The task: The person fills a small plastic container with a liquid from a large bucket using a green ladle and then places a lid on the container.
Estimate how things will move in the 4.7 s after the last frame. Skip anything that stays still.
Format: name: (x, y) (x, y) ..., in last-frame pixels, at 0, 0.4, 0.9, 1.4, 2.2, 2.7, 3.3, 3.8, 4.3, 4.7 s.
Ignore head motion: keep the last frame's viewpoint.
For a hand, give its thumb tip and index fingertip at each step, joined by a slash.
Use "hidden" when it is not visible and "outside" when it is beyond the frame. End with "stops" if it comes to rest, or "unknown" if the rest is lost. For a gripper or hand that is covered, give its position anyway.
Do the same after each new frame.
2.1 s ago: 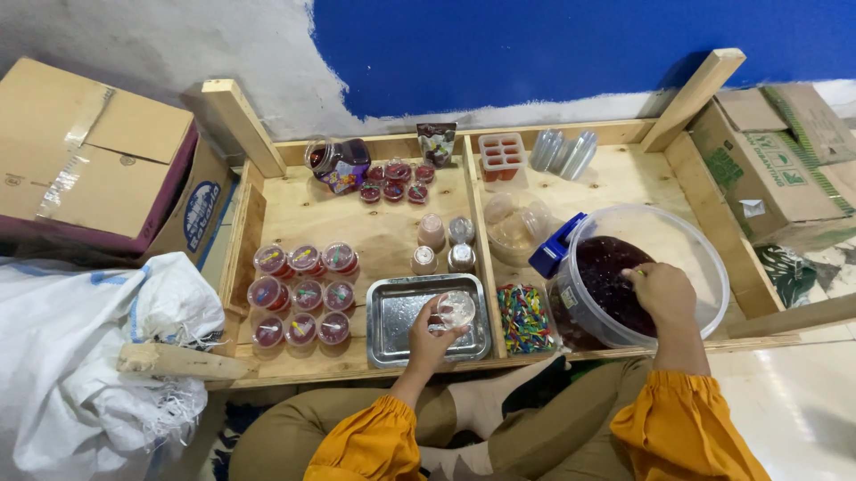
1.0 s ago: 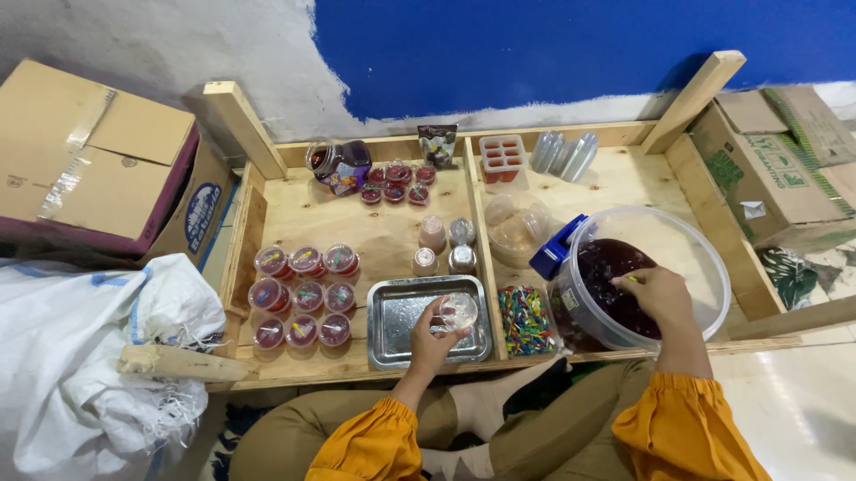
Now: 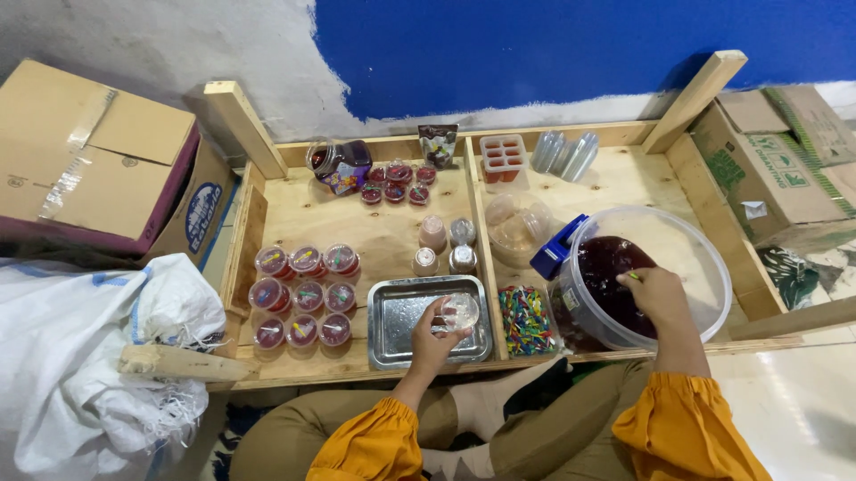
green plastic ladle: (630, 277) (612, 272) (643, 271) (618, 264) (617, 285) (650, 263) (622, 285) (659, 280) (676, 264) (551, 280)
right hand: (622, 275)/(625, 277) (648, 249)/(638, 255) (631, 269)/(635, 269) (651, 250)/(645, 251) (627, 268)/(628, 270) (637, 257)/(640, 254) (658, 248)/(643, 263) (735, 254)/(708, 266) (791, 257)/(745, 264) (621, 249)/(598, 264)

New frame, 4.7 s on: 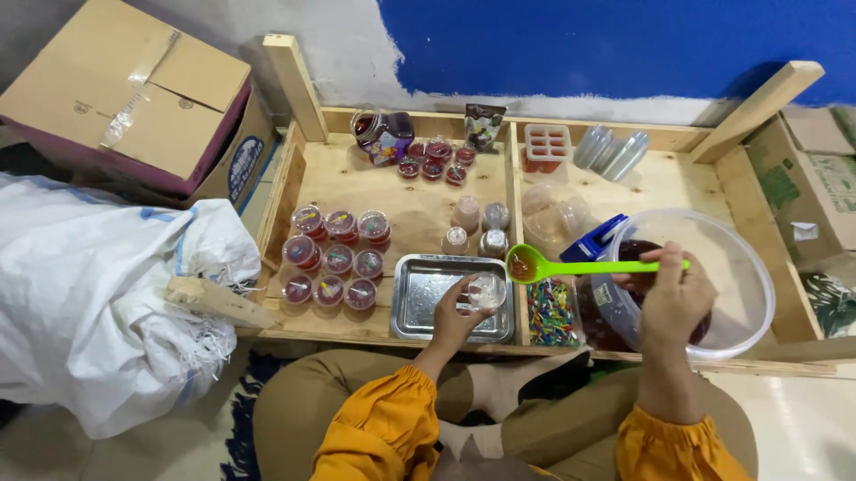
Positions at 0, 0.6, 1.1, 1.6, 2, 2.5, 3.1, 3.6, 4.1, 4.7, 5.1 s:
green plastic ladle: (593, 267) (533, 265) (522, 265) (574, 249) (716, 244) (687, 274) (695, 289) (732, 278) (635, 265) (535, 271) (524, 268)
right hand: (672, 244)/(645, 257) (589, 261)/(569, 267) (577, 268)/(556, 270) (659, 250)/(625, 253) (788, 260)/(765, 254) (731, 251)/(715, 262) (792, 282)/(750, 285) outside/(804, 286) (743, 257)/(702, 261) (597, 261)/(570, 268) (578, 266)/(557, 269)

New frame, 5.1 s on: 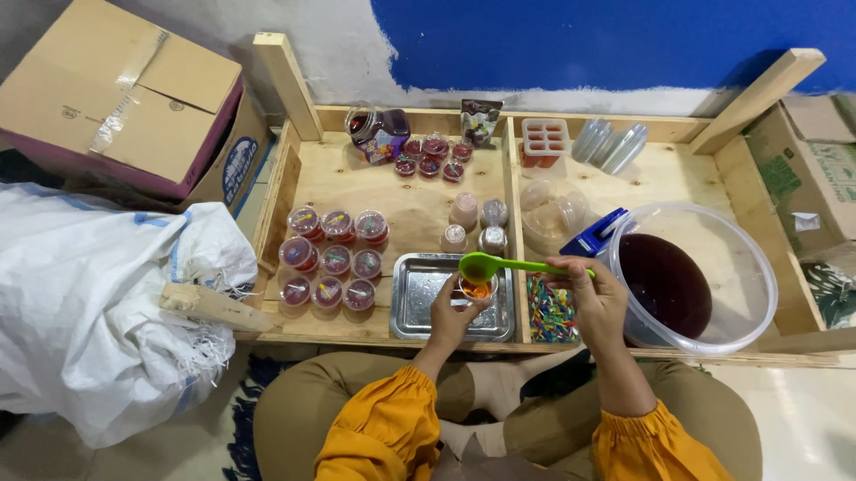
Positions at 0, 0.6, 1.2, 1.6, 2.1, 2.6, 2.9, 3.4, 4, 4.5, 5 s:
green plastic ladle: (523, 266) (561, 252) (731, 251) (689, 272) (706, 278) (740, 265) (663, 258) (543, 266) (528, 267) (527, 269) (554, 266)
right hand: (578, 262)/(557, 266) (639, 249)/(614, 252) (810, 262)/(782, 257) (738, 252)/(719, 258) (803, 278)/(757, 277) outside/(811, 281) (775, 260)/(728, 260) (615, 251)/(588, 260) (594, 259)/(568, 264) (604, 260)/(580, 266) (609, 249)/(587, 258)

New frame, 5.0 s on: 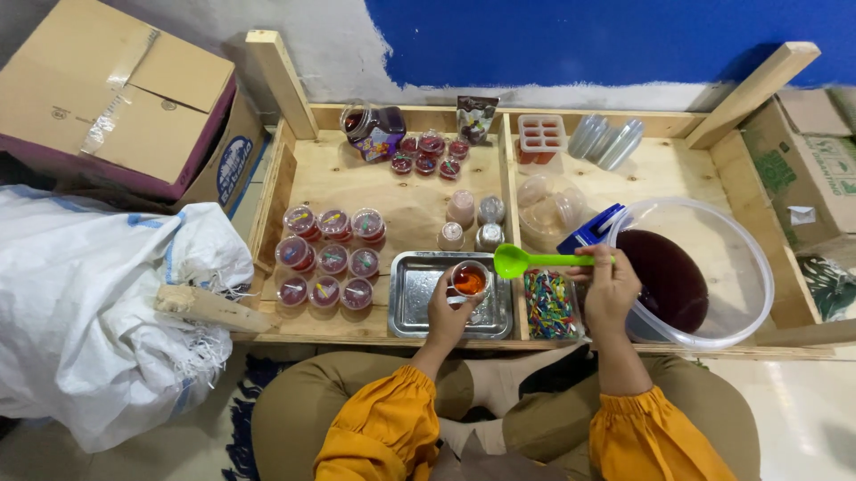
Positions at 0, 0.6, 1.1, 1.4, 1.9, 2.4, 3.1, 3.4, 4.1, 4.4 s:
green plastic ladle: (551, 261) (470, 312) (459, 323) stops
clear round plastic lid: hidden hidden hidden hidden hidden hidden hidden (554, 201) (475, 260) (460, 278)
left hand: (484, 296)/(456, 268) (476, 294)/(448, 269) (474, 295)/(457, 270) (472, 296)/(454, 271) (469, 302)/(437, 261) (499, 265)/(499, 246) (558, 210)/(549, 199) (546, 209)/(540, 198) (462, 263)/(458, 253) (450, 283)/(442, 274)
right hand: (607, 244)/(585, 252) (487, 292)/(487, 289) (483, 272)/(481, 269) (479, 275)/(475, 272) (477, 275)/(482, 273) (539, 229)/(539, 224) (554, 222)/(563, 207) (564, 204)/(569, 192) (490, 252)/(492, 242) (476, 275)/(476, 266)

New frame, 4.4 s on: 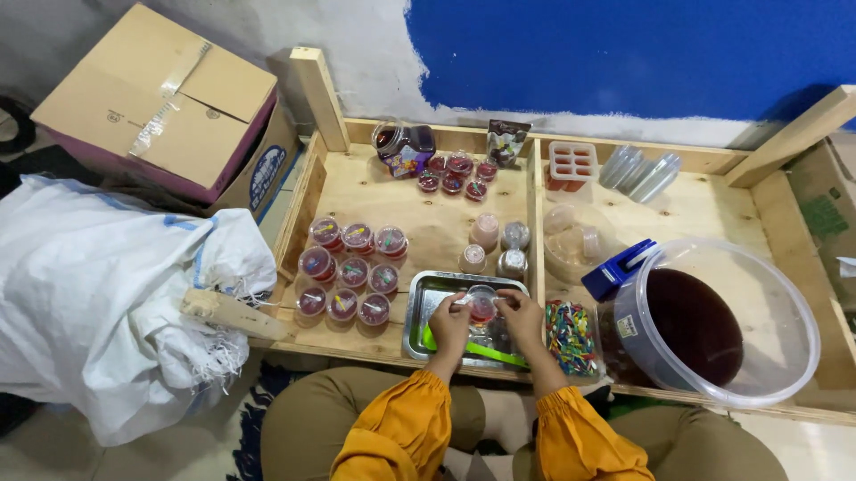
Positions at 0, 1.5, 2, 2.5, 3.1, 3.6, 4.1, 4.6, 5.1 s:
small clear plastic cup: (480, 310) (480, 306) (479, 307) (479, 309) (490, 311) (500, 314) (501, 311) (506, 315) (507, 323)
clear round plastic lid: (481, 301) (480, 302) (479, 303) (479, 306) (490, 307) (500, 310) (501, 307) (506, 312) (508, 320)
left hand: (470, 305)/(463, 295) (476, 313)/(469, 302) (472, 312)/(470, 298) (475, 314)/(466, 297) (484, 307)/(479, 298) (487, 309)/(482, 296) (486, 306)/(484, 293) (491, 308)/(485, 285) (496, 313)/(496, 298)
right hand: (497, 300)/(499, 290) (477, 318)/(493, 300) (480, 323)/(489, 285) (477, 327)/(484, 288) (483, 321)/(495, 285) (486, 337)/(504, 287) (515, 290)/(505, 305) (521, 292)/(507, 307) (513, 299)/(511, 310)

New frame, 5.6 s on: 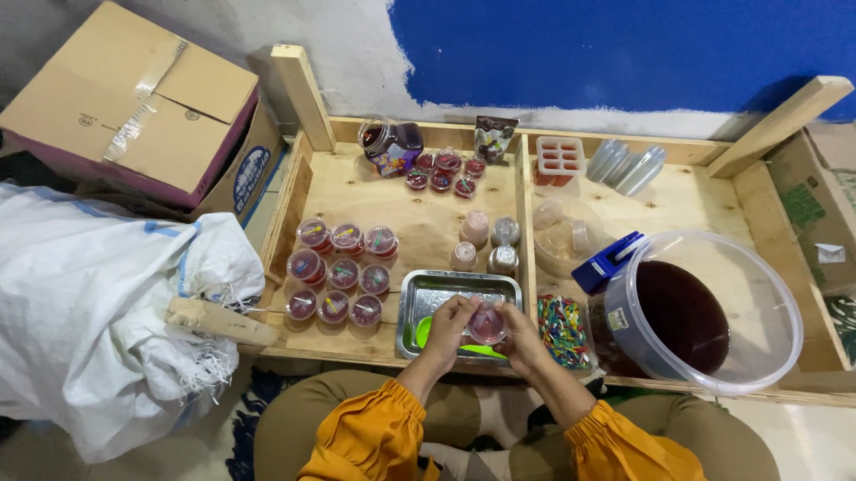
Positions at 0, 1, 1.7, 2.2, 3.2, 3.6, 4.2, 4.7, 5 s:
small clear plastic cup: (486, 327) (485, 335) (486, 338) (485, 336) (481, 323) (490, 308) stops
clear round plastic lid: (486, 325) (485, 334) (486, 336) (485, 335) (481, 320) (491, 304) stops
left hand: (476, 298)/(473, 312) (483, 306)/(474, 318) (482, 309)/(473, 320) (484, 309)/(474, 319) (472, 294)/(471, 309) (496, 321)/(484, 290) (495, 322)/(483, 291) (491, 314)/(479, 286) (491, 313)/(480, 287)
right hand: (493, 304)/(491, 310) (487, 301)/(485, 315) (483, 300)/(479, 322) (488, 300)/(486, 320) (489, 311)/(487, 315) (499, 303)/(502, 306) (501, 302)/(503, 305) (490, 321)/(491, 306) (491, 317)/(494, 310)

